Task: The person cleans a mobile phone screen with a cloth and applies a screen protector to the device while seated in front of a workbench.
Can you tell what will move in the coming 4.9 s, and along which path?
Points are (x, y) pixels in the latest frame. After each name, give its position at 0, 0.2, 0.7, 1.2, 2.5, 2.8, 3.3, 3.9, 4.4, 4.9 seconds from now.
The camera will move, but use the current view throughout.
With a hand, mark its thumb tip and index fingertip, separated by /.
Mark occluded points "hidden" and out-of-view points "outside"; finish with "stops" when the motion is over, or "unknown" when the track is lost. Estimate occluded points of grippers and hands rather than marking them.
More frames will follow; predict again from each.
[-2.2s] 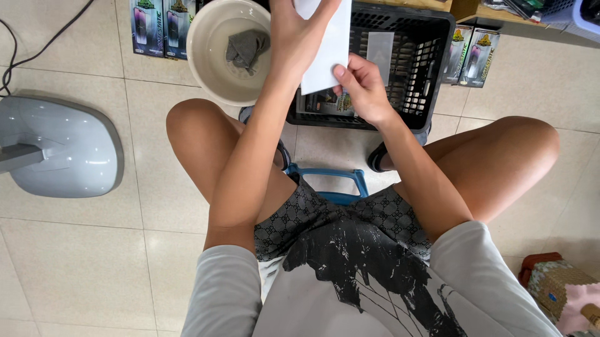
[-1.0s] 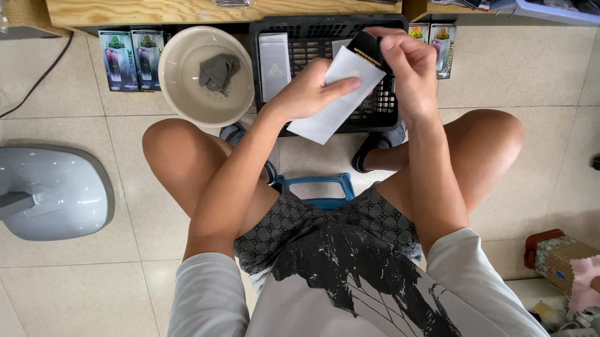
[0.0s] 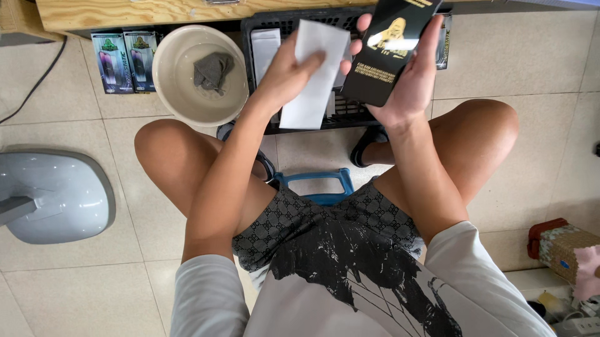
white protective sleeve: (314, 75) (302, 57) (290, 25) (290, 37) (311, 38) (310, 27) (308, 49) (308, 52) (309, 48) (327, 55)
black screen protector with gold logo: (391, 45) (347, 62) (333, 58) (318, 62) (332, 26) (332, 19) (331, 35) (341, 45) (343, 43) (360, 37)
left hand: (331, 49)/(346, 35) (313, 16)/(317, 30) (311, 17)/(308, 42) (305, 19)/(280, 46) (294, 16)/(314, 24) (296, 18)/(331, 26) (312, 22)/(301, 48) (320, 23)/(306, 42) (325, 24)/(306, 49) (321, 24)/(310, 54)
right hand: (436, 23)/(377, 13) (373, 46)/(327, 47) (358, 41)/(312, 42) (329, 55)/(354, 13) (355, 38)/(352, 27) (338, 48)/(337, 37) (343, 41)/(359, 9) (367, 55)/(364, 29) (370, 59)/(368, 35) (347, 63)/(370, 20)

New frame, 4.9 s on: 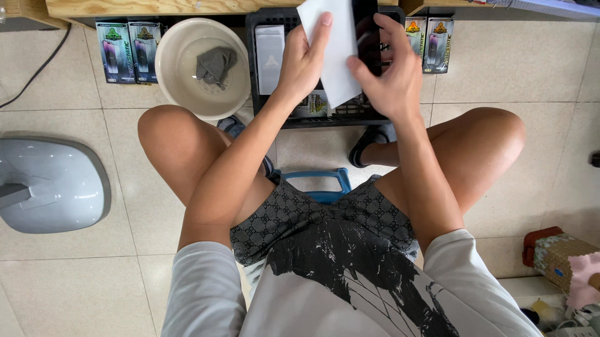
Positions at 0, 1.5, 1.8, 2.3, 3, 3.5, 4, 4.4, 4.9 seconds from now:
white protective sleeve: (333, 51) (353, 84) (348, 90) (339, 55) (351, 75) (350, 63) stops
black screen protector with gold logo: (367, 36) (390, 26) (387, 40) hidden hidden hidden hidden hidden hidden
white protective sleeve: (270, 60) (270, 60) (270, 60) (270, 60) (270, 60) (270, 60) (259, 52) (288, 52) (224, 23)
left hand: (329, 20)/(316, 49) (364, 70)/(348, 85) (362, 75)/(333, 86) (338, 39)/(341, 41) (299, 18)/(311, 6) (377, 124)/(373, 116) (370, 120)/(372, 113) (365, 108)/(368, 101) (313, 20)/(286, 3)
right hand: (353, 61)/(376, 19) (392, 28)/(396, 14) (440, 16)/(415, 11) (358, 58)/(358, 45) (356, 91)/(355, 88) (357, 78)/(364, 79) (273, 82)/(289, 76) (306, 69)/(314, 70) (311, 63)/(316, 59)

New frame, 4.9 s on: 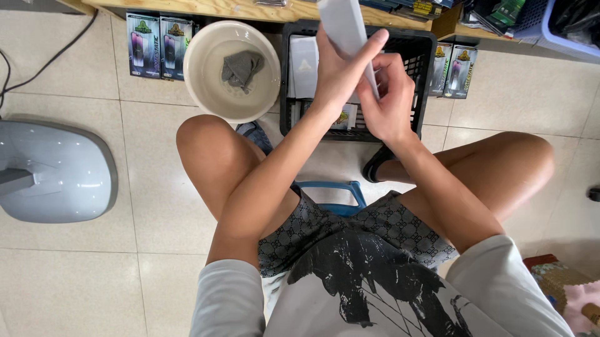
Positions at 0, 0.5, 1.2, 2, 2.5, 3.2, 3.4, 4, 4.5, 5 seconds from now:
white protective sleeve: (349, 39) (423, 83) (450, 77) (440, 75) (457, 56) (467, 62) (472, 62) (438, 52) (469, 42) (443, 64)
black screen protector with gold logo: hidden (405, 20) (440, 58) (501, 51) (420, 65) (420, 68) (425, 68) (426, 62) (408, 50) (400, 58)
left hand: (381, 38)/(343, 17) (414, 78)/(398, 51) (387, 101)/(396, 50) (386, 64)/(383, 37) (404, 54)/(406, 35) (404, 57)/(410, 37) (406, 59)/(413, 39) (384, 41)/outside (395, 58)/(392, 76) (389, 42)/(395, 41)
right hand: (363, 77)/(369, 74) (380, 116)/(394, 109) (481, 46)/(467, 56) (546, 47)/(505, 12) (451, 59)/(407, 42) (450, 60)/(406, 46) (453, 60)/(410, 47) (459, 55)/(407, 39) (396, 67)/(417, 36) (410, 75)/(430, 40)

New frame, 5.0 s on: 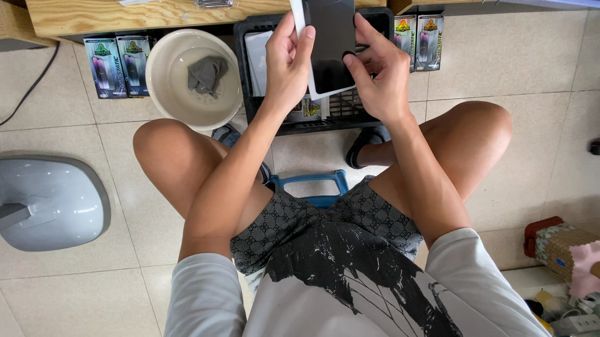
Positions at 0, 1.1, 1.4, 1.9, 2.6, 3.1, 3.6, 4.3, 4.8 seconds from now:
white protective sleeve: (306, 49) (306, 49) (306, 51) (310, 51) (333, 60) (341, 68) (339, 67) (336, 74) (335, 81)
black screen protector with gold logo: (332, 42) (334, 43) (334, 45) (339, 46) (410, 35) (394, 21) (394, 22) (379, 26) (360, 39)
left hand: (312, 28)/(320, 26) (314, 27)/(310, 45) (314, 26)/(313, 43) (322, 33)/(318, 17) (341, 45)/(338, 58) (352, 62)/(326, 78) (351, 60)/(318, 76) (352, 62)/(327, 77) (351, 63)/(337, 74)
right hand: (349, 57)/(359, 18) (346, 64)/(365, 25) (346, 64)/(364, 25) (336, 71)/(363, 22) (436, 21)/(424, 6) (416, 18)/(421, 4) (415, 17)/(421, 5) (379, 33)/(385, 22) (398, 36)/(375, 23)

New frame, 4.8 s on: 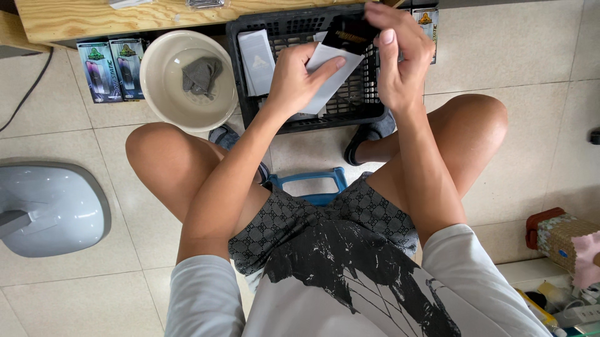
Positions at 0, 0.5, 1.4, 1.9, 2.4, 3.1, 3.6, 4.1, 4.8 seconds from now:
white protective sleeve: (327, 80) (323, 56) (335, 68) (328, 59) stops
white protective sleeve: (257, 62) (257, 62) (257, 62) (257, 62) (257, 62) (245, 61) (244, 58) (240, 60) (195, 49)
left hand: (343, 60)/(330, 72) (329, 43)/(332, 37) (327, 61)/(327, 64) (357, 100)/(353, 117) (347, 111)/(358, 113) (344, 100)/(353, 103) (354, 106)/(356, 103) (359, 108)/(358, 98) (279, 13)/(280, 24)
right hand: (388, 32)/(365, 19) (339, 56)/(340, 44) (341, 88)/(339, 94) (337, 80)/(336, 83) (329, 73)/(326, 71) (263, 82)/(278, 77) (278, 73)/(279, 74) (277, 72)/(277, 71) (297, 81)/(303, 78)

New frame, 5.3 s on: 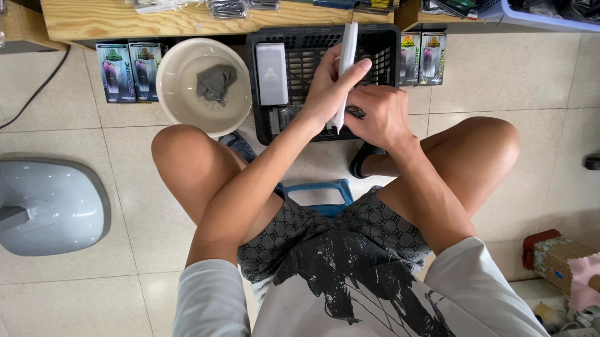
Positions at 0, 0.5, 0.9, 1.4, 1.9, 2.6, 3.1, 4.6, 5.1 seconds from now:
white protective sleeve: (344, 75) (360, 67) (363, 64) (371, 60) (366, 47) (366, 50) (368, 52) (356, 38) (350, 69)
black screen protector with gold logo: (353, 16) (382, 59) (399, 46) (466, 37) (375, 68) (370, 74) (373, 75) (355, 52) (354, 62)
left hand: (367, 64)/(359, 55) (351, 95)/(351, 45) (359, 95)/(347, 42) (371, 113)/(330, 16) (342, 47)/(354, 36) (351, 55)/(353, 47) (352, 58)/(357, 49) (349, 57)/(356, 41) (339, 38)/(345, 39)
right hand: (346, 102)/(347, 110) (395, 50)/(390, 67) (447, 48)/(419, 30) (520, 36)/(457, 10) (405, 46)/(358, 46) (395, 55)/(349, 56) (401, 57)/(351, 57) (350, 68)/(367, 34) (369, 62)/(377, 29)

